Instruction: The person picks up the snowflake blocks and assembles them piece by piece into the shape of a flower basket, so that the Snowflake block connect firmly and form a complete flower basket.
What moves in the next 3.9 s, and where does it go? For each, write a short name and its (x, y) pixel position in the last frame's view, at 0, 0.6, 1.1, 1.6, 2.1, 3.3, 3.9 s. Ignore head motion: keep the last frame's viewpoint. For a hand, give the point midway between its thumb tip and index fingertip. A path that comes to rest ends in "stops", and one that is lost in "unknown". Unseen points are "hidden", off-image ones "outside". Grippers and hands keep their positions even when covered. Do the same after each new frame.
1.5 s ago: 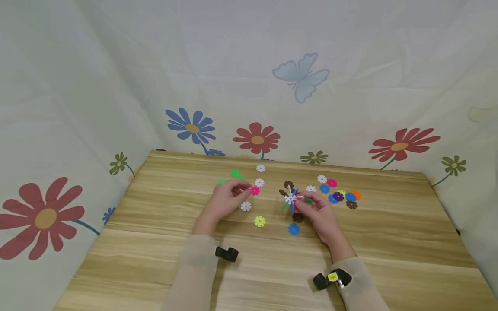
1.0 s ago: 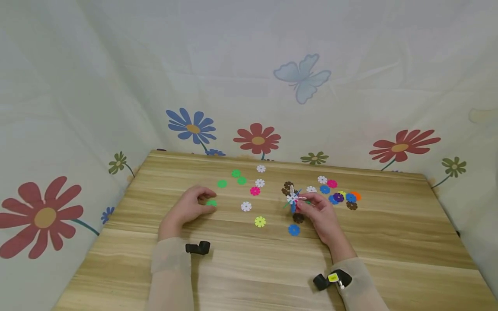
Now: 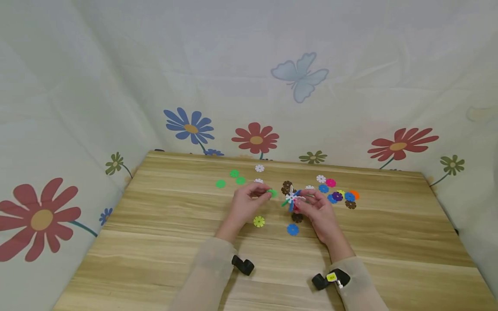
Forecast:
green snowflake block: (272, 193) (280, 197) (281, 199) (283, 198) (284, 201) hidden hidden
green snowflake block: (221, 184) (221, 184) (221, 184) (221, 184) (221, 184) (221, 183) (233, 181)
left hand: (266, 191) (272, 196) (274, 198) (275, 197) (277, 200) (216, 180) (230, 182)

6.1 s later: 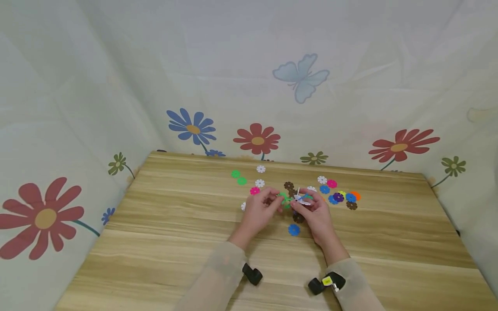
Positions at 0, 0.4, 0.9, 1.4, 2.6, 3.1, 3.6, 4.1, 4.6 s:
green snowflake block: (285, 198) (287, 192) (294, 188) (294, 188) (290, 191) (288, 192) (289, 193) (294, 193) (300, 190)
white snowflake block: (244, 206) (245, 207) (246, 207) (247, 201) (280, 197) (282, 200) (285, 202) (283, 198) (289, 191)
left hand: (277, 196) (258, 190) (244, 204) (245, 199) (274, 195) (275, 198) (278, 199) (271, 191) (258, 211)

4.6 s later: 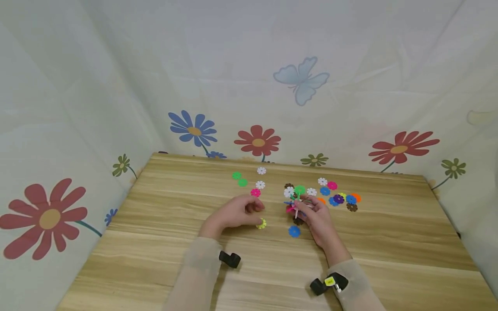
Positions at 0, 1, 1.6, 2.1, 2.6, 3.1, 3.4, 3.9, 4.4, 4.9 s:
yellow snowflake block: (261, 224) (266, 197) (279, 200) (282, 201) (284, 202) (283, 202) (283, 202) (285, 199) (288, 194) (287, 194)
left hand: (258, 212) (263, 198) (276, 197) (277, 199) (279, 201) (279, 201) (280, 202) (261, 189) (241, 186) (242, 192)

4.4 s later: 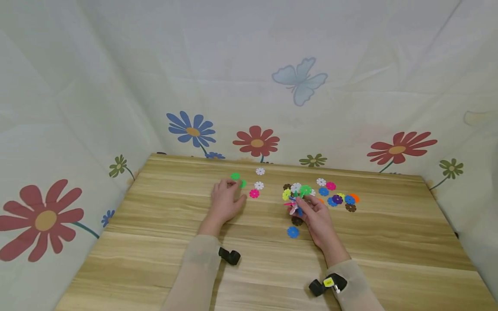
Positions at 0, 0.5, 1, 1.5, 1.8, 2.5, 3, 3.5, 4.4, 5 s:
green snowflake block: (306, 190) (305, 191) (308, 194) (309, 193) (309, 193) (308, 196) (310, 195) (311, 195) (312, 200) (310, 208)
white snowflake block: (296, 187) (295, 188) (300, 189) (301, 187) (299, 188) (300, 191) (301, 188) (304, 188) (307, 191) (309, 197)
yellow snowflake block: (287, 194) (286, 195) (288, 191) (289, 189) (288, 191) (288, 193) (290, 190) (293, 188) (295, 188) (299, 190)
green snowflake block: (242, 184) (243, 193) (265, 192) (281, 199) (285, 201) (285, 202) (286, 200) (286, 196) (287, 196) (289, 192)
green snowflake block: (235, 176) (235, 176) (235, 176) (235, 176) (235, 176) (235, 176) (235, 176) (235, 177) (252, 189) (278, 200)
left hand: (239, 186) (240, 193) (261, 190) (275, 197) (277, 200) (278, 200) (263, 188) (231, 174) (246, 188) (271, 199)

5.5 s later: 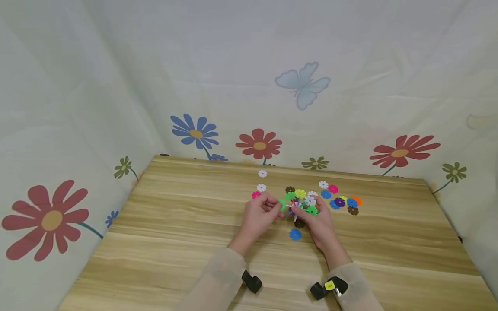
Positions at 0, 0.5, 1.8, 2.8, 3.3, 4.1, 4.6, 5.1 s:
green snowflake block: (311, 212) (312, 210) (315, 209) (307, 219) stops
white snowflake block: (310, 201) (310, 201) (314, 199) (314, 209) stops
yellow snowflake block: (300, 194) (300, 193) (307, 190) (312, 197) stops
green snowflake block: (290, 197) (290, 196) (298, 190) (302, 192) stops
green snowflake block: (282, 206) (284, 204) (291, 197) (292, 196) stops
pink snowflake block: (256, 195) (256, 195) (256, 195) (269, 200) (281, 201) (284, 202) stops
left hand: (275, 204) (276, 204) (249, 192) (264, 199) (276, 198) (279, 201) (279, 203) (276, 198)

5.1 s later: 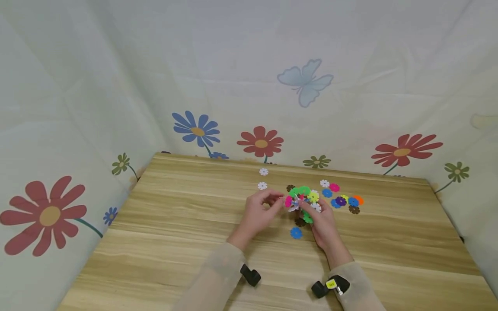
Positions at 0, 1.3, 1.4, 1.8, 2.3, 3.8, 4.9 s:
yellow snowflake block: (314, 196) (316, 204) (315, 203) (317, 205) stops
green snowflake block: (305, 191) (312, 195) stops
pink snowflake block: (289, 201) (292, 194) (291, 193) (294, 192) stops
white snowflake block: (262, 186) (265, 193) (267, 191) (276, 195) (286, 202) (291, 201) (293, 200)
white snowflake block: (263, 172) (263, 172) (263, 172) (263, 172) (263, 172) (263, 172) (269, 187)
left hand: (277, 197) (260, 191) (262, 189) (270, 191) (279, 198) (274, 189) (263, 186)

